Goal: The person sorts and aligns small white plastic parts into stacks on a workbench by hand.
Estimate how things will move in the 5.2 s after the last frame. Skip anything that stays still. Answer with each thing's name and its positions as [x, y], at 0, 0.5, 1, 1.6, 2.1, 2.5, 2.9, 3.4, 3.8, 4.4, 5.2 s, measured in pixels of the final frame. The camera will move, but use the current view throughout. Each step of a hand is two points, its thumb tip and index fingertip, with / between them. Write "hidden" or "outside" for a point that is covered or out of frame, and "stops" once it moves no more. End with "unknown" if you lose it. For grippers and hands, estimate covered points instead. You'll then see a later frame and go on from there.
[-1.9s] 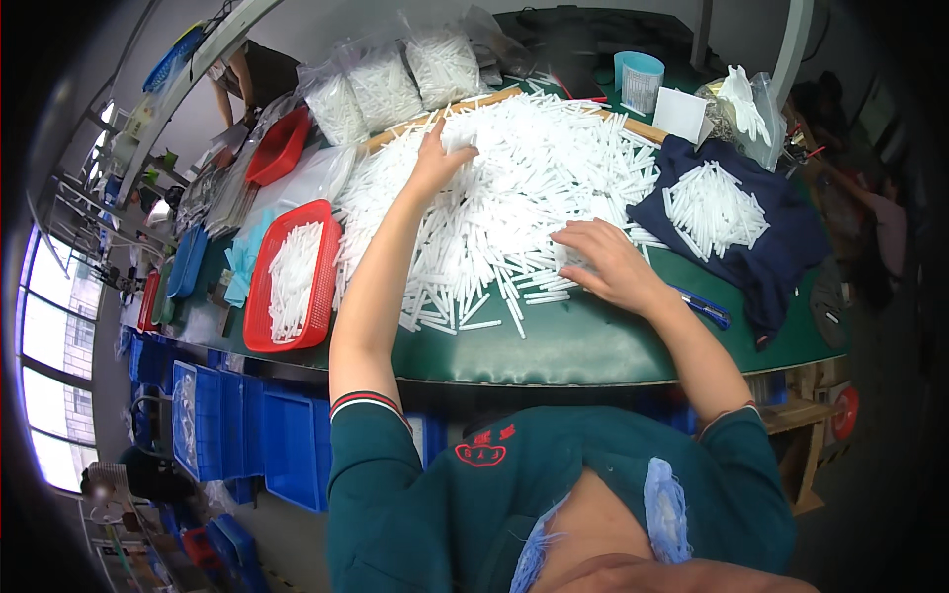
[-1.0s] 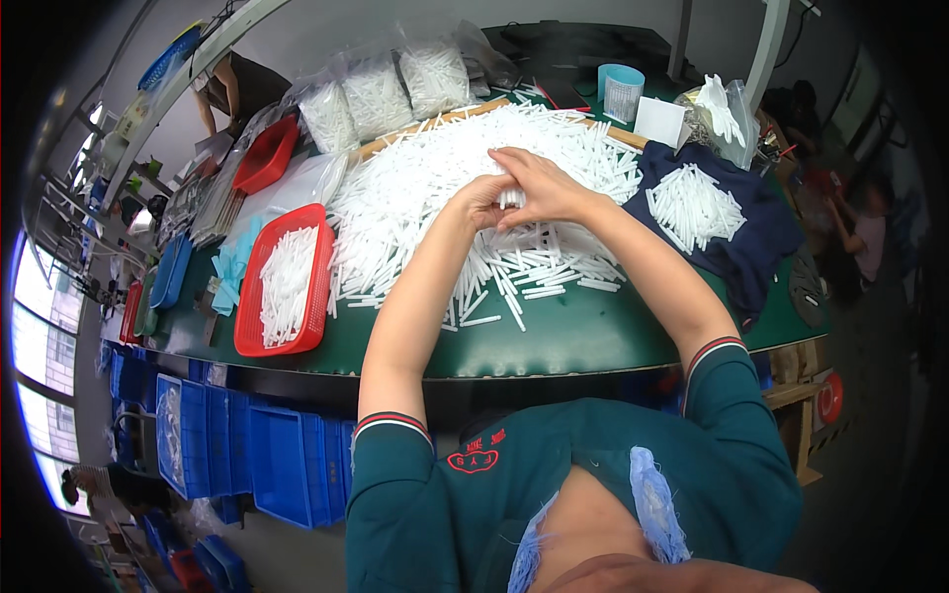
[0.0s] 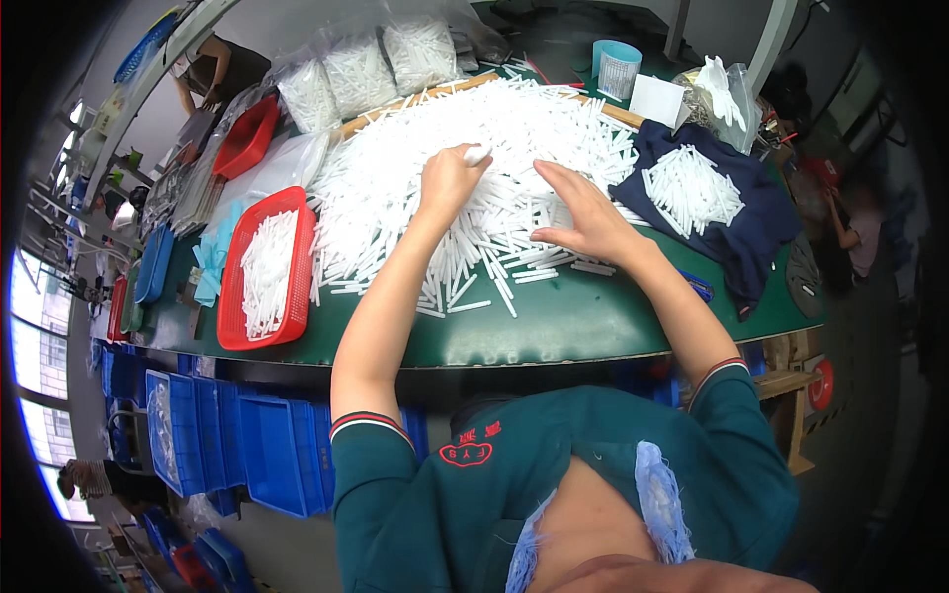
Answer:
bunch of white plastic tubes: [476, 154] [520, 232] [521, 246] [518, 254] [532, 247] [538, 255] [538, 254] [540, 263] stops
left hand: [489, 161]/[481, 155] [518, 217]/[537, 210] [478, 196]/[546, 202] [463, 211]/[555, 212] [461, 205]/[552, 201] [467, 205]/[560, 208] [466, 209]/[564, 214] [471, 209]/[569, 224] [480, 215]/[569, 223] [489, 218]/[571, 235] [493, 219]/[571, 230]
right hand: [537, 239]/[537, 164] [551, 271]/[545, 193] [551, 298]/[531, 230] [543, 305]/[520, 235] [554, 283]/[544, 184] [573, 287]/[565, 189] [572, 294]/[562, 192] [579, 270]/[564, 203] [546, 288]/[544, 207] [535, 305]/[525, 229] [538, 289]/[549, 273]

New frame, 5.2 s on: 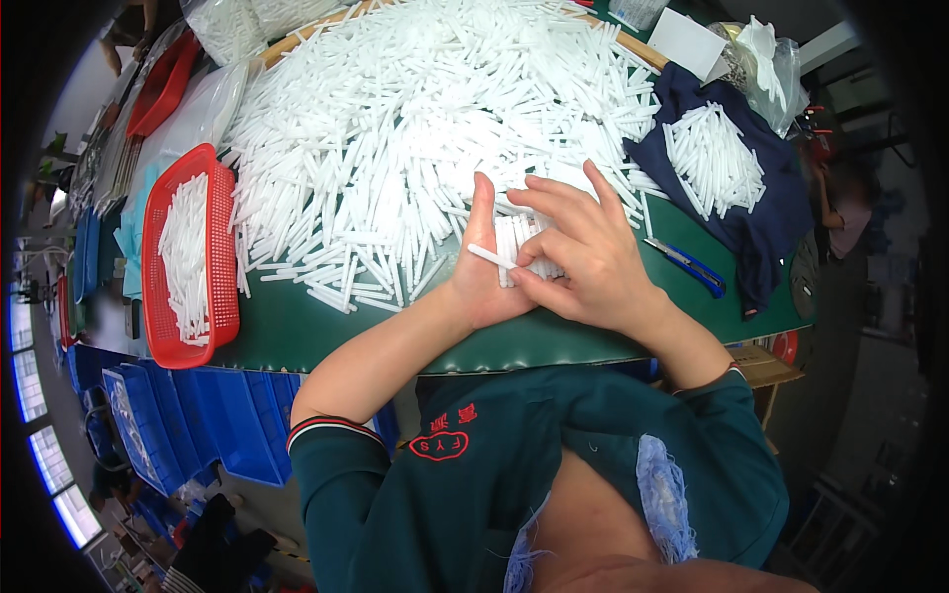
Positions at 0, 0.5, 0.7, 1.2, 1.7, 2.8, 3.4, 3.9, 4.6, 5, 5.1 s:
single white plastic tube: [491, 256] [482, 291] [501, 284] hidden hidden hidden hidden hidden hidden hidden hidden
left hand: [464, 173]/[567, 192] [461, 168]/[564, 195] [458, 169]/[567, 189] [455, 171]/[574, 185] [446, 160]/[574, 187] [436, 164]/[567, 182] [452, 166]/[565, 187] [456, 170]/[572, 190] [479, 163]/[581, 192] [450, 168]/[567, 181] [446, 163]/[559, 177]
right hand: [524, 275]/[541, 259] [510, 300]/[530, 275] [524, 277]/[540, 268] [539, 304]/[525, 184] [576, 298]/[575, 159] [571, 281]/[565, 164] [554, 287]/[547, 191] [535, 291]/[525, 202] [513, 302]/[508, 214] [537, 289]/[525, 229] [539, 289]/[527, 241]

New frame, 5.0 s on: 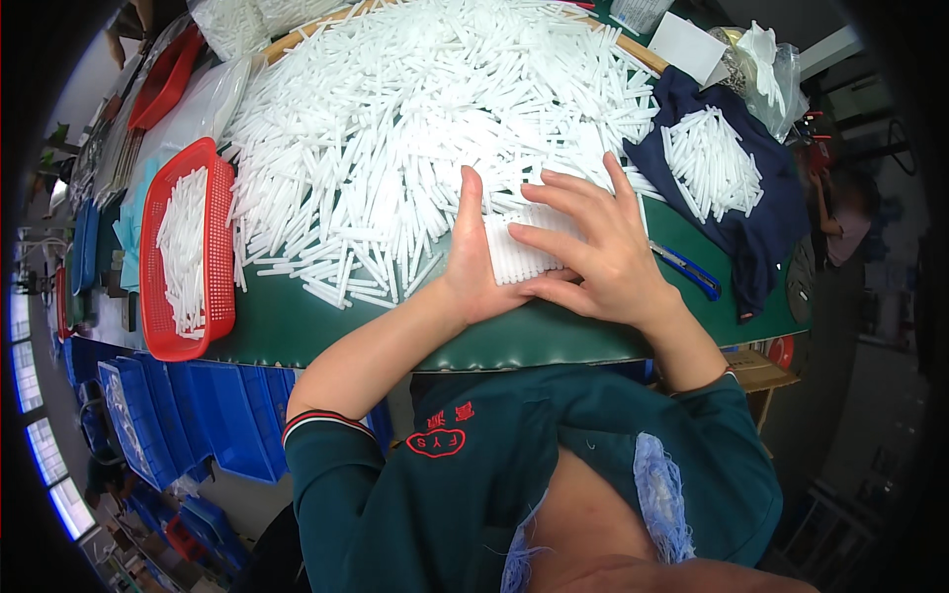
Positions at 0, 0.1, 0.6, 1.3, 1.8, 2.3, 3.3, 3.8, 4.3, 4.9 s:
left hand: [450, 165]/[566, 181] [446, 160]/[558, 177] [444, 159]/[571, 176] [434, 156]/[571, 178] [465, 163]/[572, 193] [454, 167]/[573, 191] [426, 151]/[570, 186] stops
right hand: [533, 287]/[522, 227] [535, 287]/[525, 239] [569, 246]/[576, 216] [558, 284]/[578, 159] [542, 287]/[540, 191] [541, 294]/[547, 187] [564, 276]/[584, 151] [566, 272]/[568, 172] [565, 271]/[569, 175] unknown

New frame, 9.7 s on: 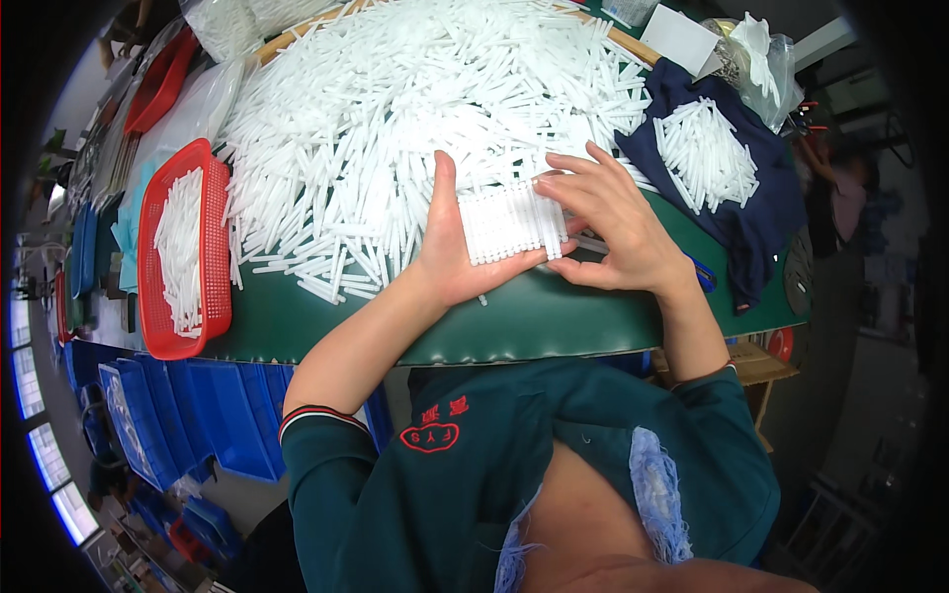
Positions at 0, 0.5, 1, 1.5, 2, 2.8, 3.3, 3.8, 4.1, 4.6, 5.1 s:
right hand: [565, 253]/[540, 184] [700, 128]/[740, 106] [677, 119]/[707, 86] [546, 242]/[532, 165] [525, 260]/[490, 194] [689, 128]/[713, 95] [677, 129]/[697, 92] [674, 128]/[695, 93] [592, 209]/[584, 133] [579, 225]/[570, 144] [569, 241]/[555, 151]

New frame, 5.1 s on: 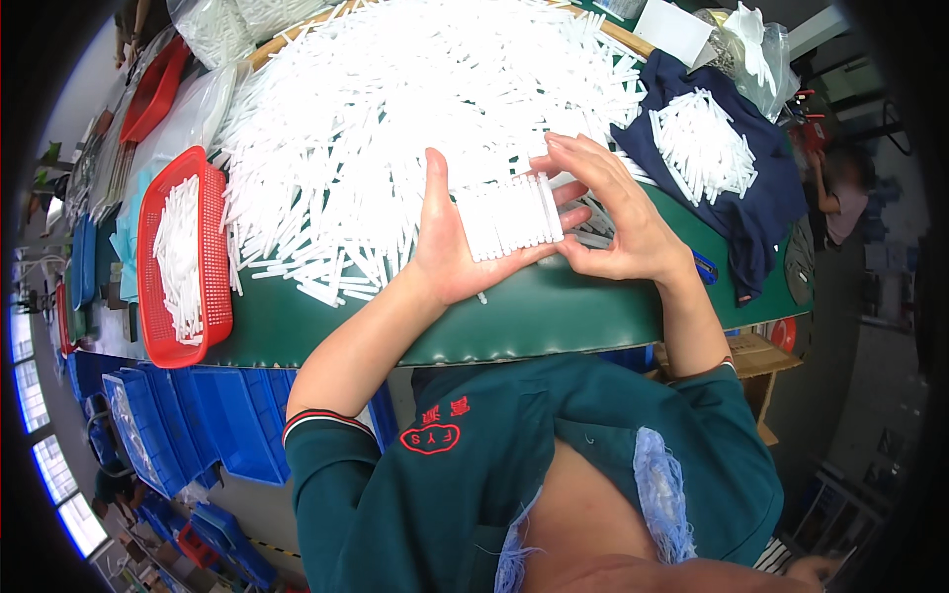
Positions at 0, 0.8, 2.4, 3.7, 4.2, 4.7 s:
bunch of white plastic tubes: [507, 218] [507, 224] [505, 221] [503, 217] [407, 155] [180, 248]
left hand: [419, 146]/[554, 162] [416, 144]/[561, 174] [417, 145]/[557, 166] [419, 143]/[555, 163] [310, 146]/[414, 91] [99, 231]/[127, 200]
right hand: [568, 238]/[551, 148] [669, 128]/[685, 85] [660, 128]/[676, 86] [661, 127]/[676, 85] [661, 126]/[675, 83] [650, 120]/[665, 76]

